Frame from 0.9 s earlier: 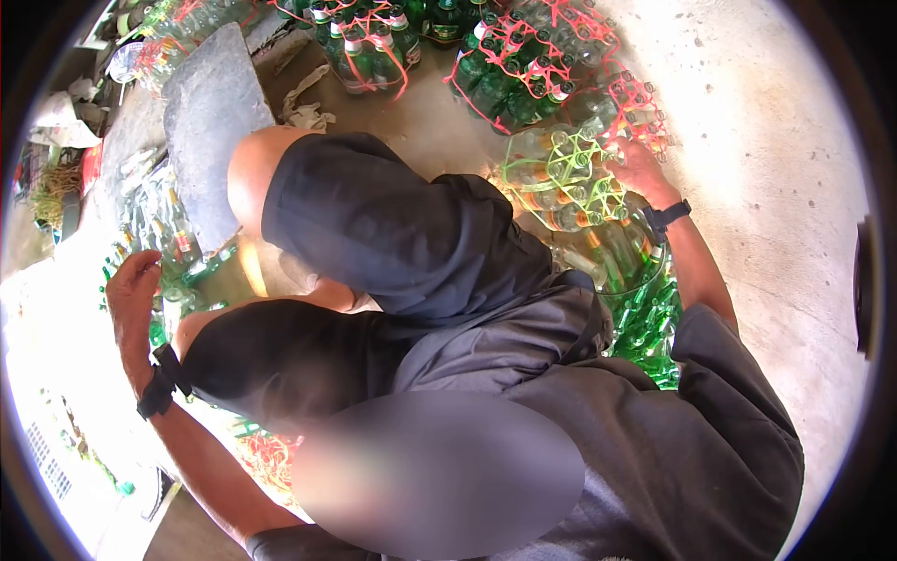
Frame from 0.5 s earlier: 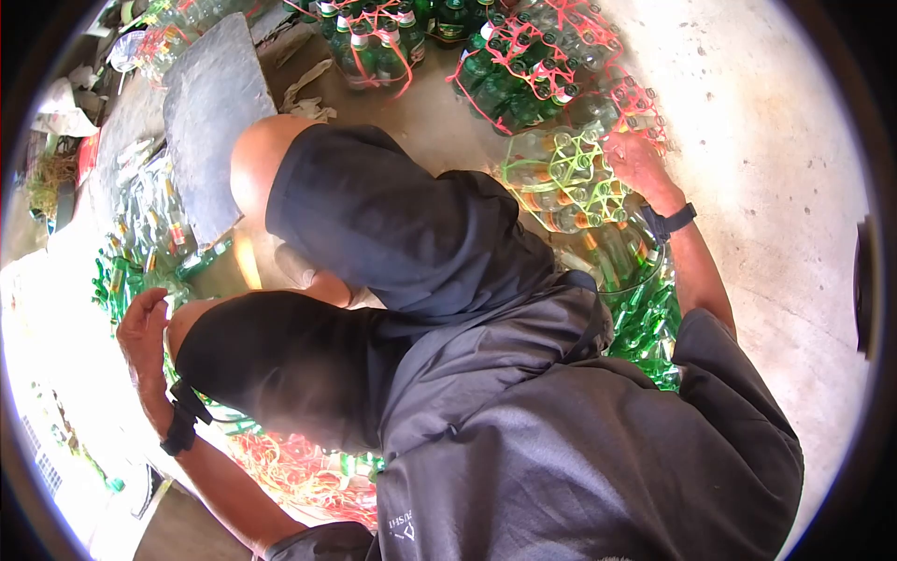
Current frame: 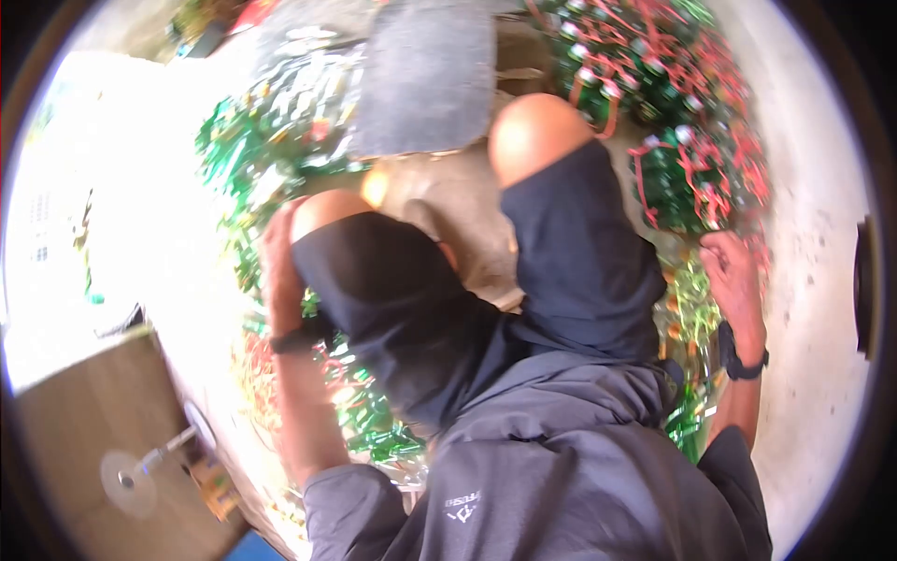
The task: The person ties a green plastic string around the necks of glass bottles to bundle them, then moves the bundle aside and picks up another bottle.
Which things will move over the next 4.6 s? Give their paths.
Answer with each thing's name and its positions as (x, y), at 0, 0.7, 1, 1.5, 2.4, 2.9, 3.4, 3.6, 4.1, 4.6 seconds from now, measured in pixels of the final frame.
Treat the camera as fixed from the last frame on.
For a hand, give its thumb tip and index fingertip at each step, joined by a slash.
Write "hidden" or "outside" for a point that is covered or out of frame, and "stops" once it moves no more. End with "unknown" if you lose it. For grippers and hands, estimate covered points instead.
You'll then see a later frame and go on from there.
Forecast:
small glass bottle: hidden hidden hidden hidden hidden hidden hidden (310, 313) (312, 296) (286, 300)
left hand: (294, 219)/(306, 200) (356, 269)/(366, 263) (361, 277)/(375, 272) (352, 275)/(358, 265) (340, 274)/(348, 262) (354, 287)/(361, 279) (319, 296)/(321, 307) (313, 290)/(314, 302) (317, 286)/(318, 294) (302, 293)/(298, 298)
right hand: (708, 251)/(709, 243) (577, 166)/(569, 138) (574, 159)/(571, 135) (574, 155)/(570, 129) (567, 160)/(565, 129) (599, 145)/(596, 122) (624, 142)/(623, 117) (639, 140)/(637, 116) (644, 137)/(642, 115) (605, 136)/(602, 114)

